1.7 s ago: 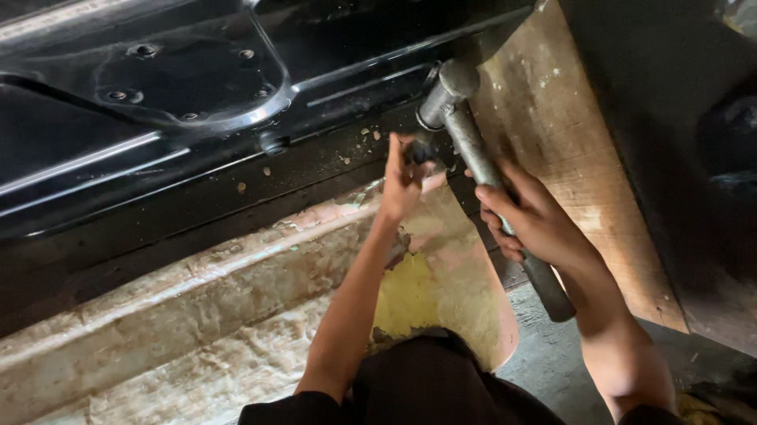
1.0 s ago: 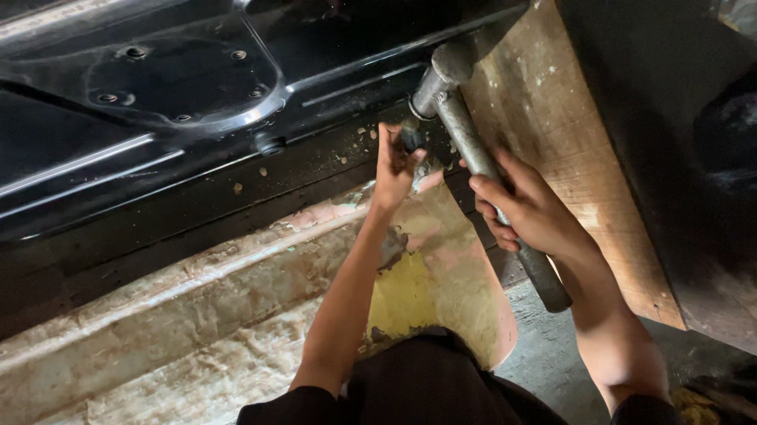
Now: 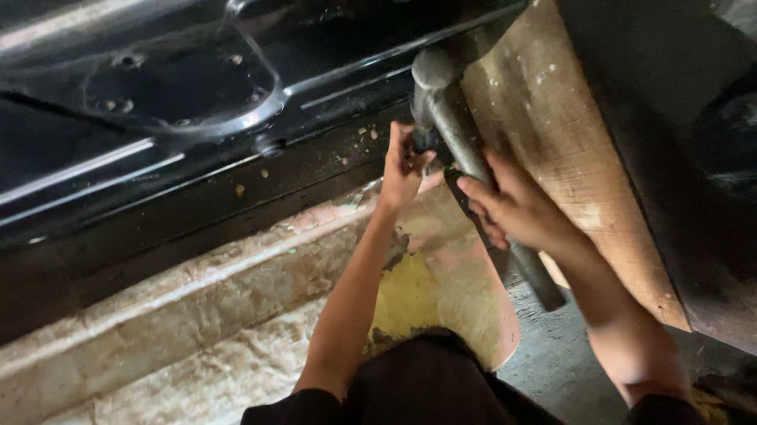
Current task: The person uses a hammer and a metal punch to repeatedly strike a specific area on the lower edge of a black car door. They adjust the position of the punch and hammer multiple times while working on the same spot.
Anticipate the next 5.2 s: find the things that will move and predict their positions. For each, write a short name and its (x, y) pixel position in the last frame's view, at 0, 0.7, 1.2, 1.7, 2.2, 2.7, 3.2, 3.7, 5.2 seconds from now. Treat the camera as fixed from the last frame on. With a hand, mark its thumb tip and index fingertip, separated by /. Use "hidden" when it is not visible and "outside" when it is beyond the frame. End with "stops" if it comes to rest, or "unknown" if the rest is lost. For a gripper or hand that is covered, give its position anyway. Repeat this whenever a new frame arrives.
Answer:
steel hammer: (470, 159) (479, 142) (476, 136) (475, 163) (479, 154) (476, 170) (478, 169) (493, 153) (491, 172)
dark metal punch: (421, 141) (424, 139) (422, 139) (421, 139) (417, 144) (412, 153) (421, 148) (423, 151) (421, 160)
left hand: (433, 150)/(417, 128) (434, 152)/(416, 131) (434, 153)/(416, 134) (433, 155)/(420, 135) (430, 161)/(412, 141) (429, 162)/(409, 144) (431, 161)/(415, 138) (432, 168)/(418, 147) (429, 174)/(414, 152)
right hand: (458, 182)/(459, 169) (473, 181)/(470, 164) (465, 176)/(465, 167) (458, 176)/(463, 177) (470, 185)/(471, 174) (468, 207)/(463, 187) (471, 198)/(470, 183) (485, 197)/(483, 180) (482, 206)/(479, 191)

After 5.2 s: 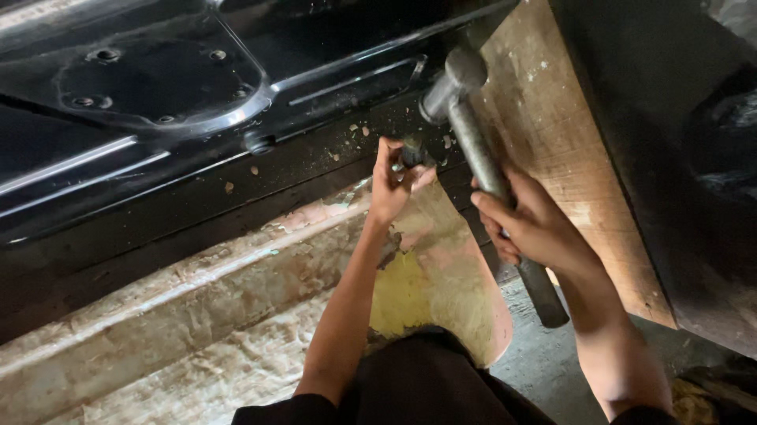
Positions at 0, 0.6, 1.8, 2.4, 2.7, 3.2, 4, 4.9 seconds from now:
steel hammer: (484, 168) (467, 162) (467, 171) (467, 163) (470, 151) (465, 142) (481, 165) (472, 140)
dark metal punch: (413, 156) (410, 149) (400, 149) (400, 143) (403, 140) (410, 138) (412, 145) (417, 143)
left hand: (422, 171)/(406, 148) (423, 163)/(407, 143) (417, 161)/(398, 141) (417, 156)/(397, 136) (419, 153)/(398, 133) (428, 151)/(410, 133) (427, 158)/(410, 140) (431, 159)/(412, 139)
right hand: (475, 202)/(471, 187) (464, 209)/(459, 191) (465, 212)/(458, 193) (463, 207)/(458, 188) (463, 202)/(459, 176) (460, 189)/(455, 171) (473, 206)/(467, 183) (462, 195)/(457, 176)

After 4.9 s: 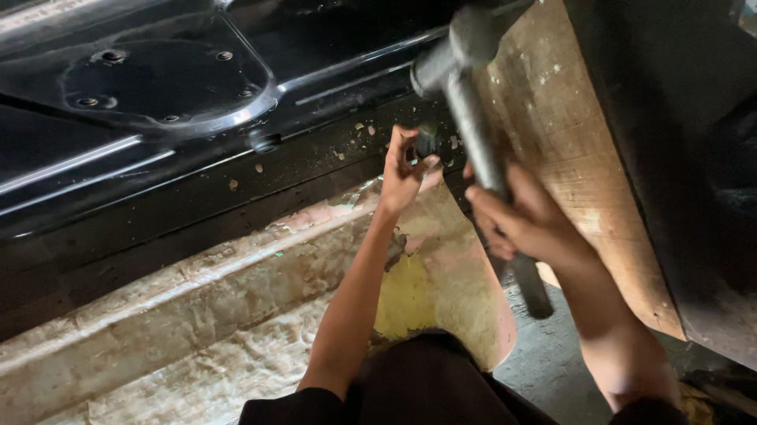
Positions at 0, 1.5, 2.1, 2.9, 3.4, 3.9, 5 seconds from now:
steel hammer: (481, 144) (503, 163) (538, 176) (523, 195) (512, 204) (526, 203) (515, 216)
dark metal punch: (423, 143) (440, 150) (443, 155) (435, 157) (428, 163) (442, 166) (423, 164)
left hand: (437, 160)/(419, 139) (448, 166)/(437, 143) (447, 173)/(440, 149) (444, 178)/(434, 154) (443, 180)/(433, 156) (450, 186)/(441, 157) (431, 184)/(422, 160)
right hand: (470, 200)/(465, 181) (489, 213)/(488, 191) (516, 225)/(516, 204) (506, 241)/(507, 218) (498, 241)/(496, 221) (508, 249)/(506, 225) (501, 262)/(497, 230)

